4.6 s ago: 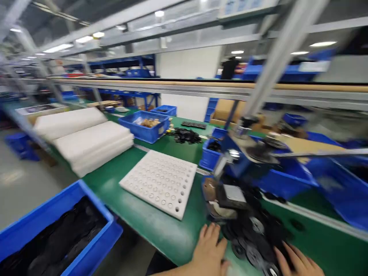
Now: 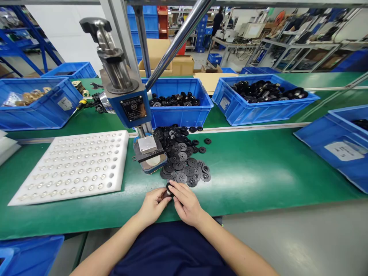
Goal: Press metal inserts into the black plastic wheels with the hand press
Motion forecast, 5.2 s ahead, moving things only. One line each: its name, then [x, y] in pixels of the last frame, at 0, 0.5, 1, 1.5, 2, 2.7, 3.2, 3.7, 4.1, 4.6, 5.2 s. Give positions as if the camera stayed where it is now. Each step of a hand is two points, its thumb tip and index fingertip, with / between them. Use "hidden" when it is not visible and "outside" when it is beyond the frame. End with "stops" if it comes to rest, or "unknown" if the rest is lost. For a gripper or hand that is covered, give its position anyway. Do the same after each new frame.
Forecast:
black perforated plastic disc: [170, 189] [165, 188] [166, 186] [164, 187] [163, 189] [170, 195] [166, 199] [166, 201] [165, 197] [152, 186] [140, 139]
small metal insert: [168, 192] [166, 187] [166, 185] [164, 185] [164, 188] [170, 194] [168, 200] [166, 202] [167, 197] [154, 184] hidden
small black plastic wheel: hidden hidden [204, 152] [185, 194] [184, 194] [186, 191] [168, 200] [166, 202] [166, 197] [154, 184] [141, 137]
left hand: [169, 196]/[170, 194] [166, 193]/[167, 191] [169, 193]/[168, 189] [167, 191]/[168, 191] [168, 193]/[168, 193] [170, 196]/[171, 200] [171, 200]/[172, 198] [168, 200]/[172, 200] [165, 198]/[170, 198] [153, 195]/[152, 192] [143, 136]/[134, 134]
right hand: [177, 198]/[169, 186] [186, 183]/[185, 168] [203, 151]/[200, 150] [185, 195]/[183, 187] [178, 201]/[185, 186] [181, 196]/[182, 185] [164, 206]/[166, 193] [165, 206]/[164, 194] [165, 202]/[165, 189] [178, 194]/[175, 181] [177, 190]/[174, 188]

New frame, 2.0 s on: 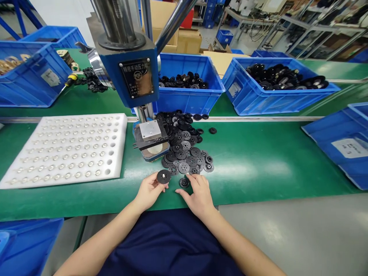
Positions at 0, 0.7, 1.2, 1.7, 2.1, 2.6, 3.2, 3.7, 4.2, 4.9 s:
hand press lever with red knob: [178, 19] [178, 19] [178, 19] [178, 19] [178, 19] [178, 19] [178, 19] [178, 19] [264, 40] [224, 127]
black perforated plastic disc: [163, 177] [170, 183] [166, 187] [166, 189] [166, 185] [153, 174] [140, 124] [148, 124] stops
small metal insert: [164, 176] [170, 182] [168, 188] [167, 190] [167, 185] [155, 172] hidden hidden hidden hidden
small black plastic wheel: [184, 182] [186, 180] [168, 188] [167, 190] [166, 185] [155, 172] [141, 122] [149, 123] stops
left hand: [169, 181]/[168, 181] [170, 184]/[171, 188] [172, 188]/[171, 186] [168, 187]/[172, 188] [165, 185]/[170, 186] [153, 183]/[152, 180] [144, 121]/[134, 119] [154, 121]/[152, 120] [156, 123]/[155, 122] [155, 125]/[155, 123]
right hand: [178, 188]/[185, 174] [181, 185]/[183, 174] [164, 194]/[166, 182] [165, 194]/[165, 182] [165, 190]/[166, 178] [179, 183]/[177, 170] [177, 179]/[174, 176] [215, 115]/[210, 106] unknown

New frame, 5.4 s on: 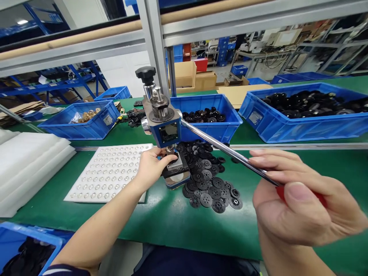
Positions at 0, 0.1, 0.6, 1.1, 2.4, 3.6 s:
hand press lever with red knob: [244, 161] [233, 162] [224, 162] [208, 153] [201, 151] [170, 72]
black perforated plastic disc: [171, 156] [170, 157] [170, 155] [168, 154] [167, 156] [179, 217]
small black plastic wheel: [171, 155] [170, 155] [170, 154] [168, 153] [167, 154] [181, 217]
left hand: [175, 155]/[172, 155] [174, 156]/[172, 154] [173, 155]/[170, 153] [173, 152]/[170, 150] [172, 154]/[166, 152] [180, 215]/[179, 217]
right hand: [279, 180]/[269, 179] [270, 186]/[259, 183] [254, 183]/[249, 176] [237, 179]/[228, 170] [215, 169]/[221, 174] [174, 231]/[177, 209]

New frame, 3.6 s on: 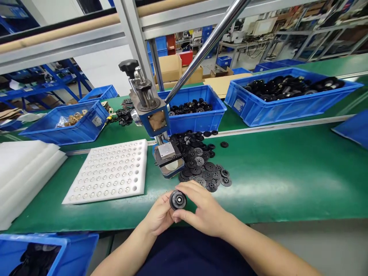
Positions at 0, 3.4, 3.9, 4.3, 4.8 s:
black perforated plastic disc: hidden [213, 158] [215, 158] [222, 154] [190, 194]
right hand: [174, 212]/[175, 193] [209, 160]/[208, 157] [214, 157]/[211, 153] [220, 153]/[218, 153] [191, 193]/[187, 189]

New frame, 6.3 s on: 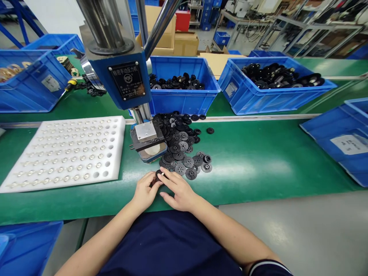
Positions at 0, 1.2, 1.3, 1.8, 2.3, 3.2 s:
small metal insert: [162, 174] [157, 174] [157, 174] [161, 180] [161, 182] [162, 179]
small black plastic wheel: hidden [172, 185] [172, 185] [161, 180] [161, 182] [162, 179]
left hand: [160, 179]/[158, 184] [163, 178]/[161, 174] [163, 178]/[161, 174] [163, 180]/[165, 178] [162, 182]/[165, 179] [161, 185]/[156, 181]
right hand: [163, 192]/[159, 173] [169, 191]/[171, 176] [168, 190]/[171, 178] [161, 185]/[163, 174] [157, 187]/[159, 176] [168, 180]/[169, 170]

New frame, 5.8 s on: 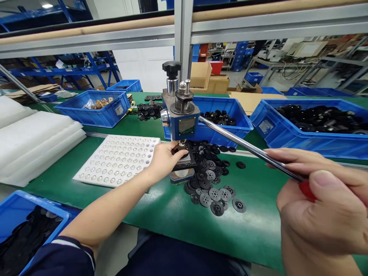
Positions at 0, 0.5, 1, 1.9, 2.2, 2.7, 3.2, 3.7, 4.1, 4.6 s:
hand press lever with red knob: [253, 150] [239, 161] [230, 158] [217, 155] [214, 153] [239, 63] stops
black perforated plastic disc: [180, 151] [181, 152] [181, 152] [176, 152] [175, 152] [167, 187] [174, 200] [175, 203] [196, 210] [212, 101]
small metal insert: hidden hidden hidden hidden hidden [169, 186] [177, 201] [178, 203] [188, 212] hidden
small black plastic wheel: [181, 150] [181, 151] [181, 151] [177, 151] [176, 150] [168, 186] [176, 201] [177, 203] [198, 210] [213, 101]
left hand: [186, 150]/[185, 150] [186, 151]/[185, 150] [185, 151]/[183, 152] [183, 151]/[178, 150] [182, 148]/[176, 149] [164, 187]/[164, 185] [170, 197]/[173, 195] [172, 200]/[173, 198] [179, 206]/[181, 204] [171, 200]/[171, 198]
right hand: [303, 173]/[291, 173] [270, 187]/[266, 174] unknown

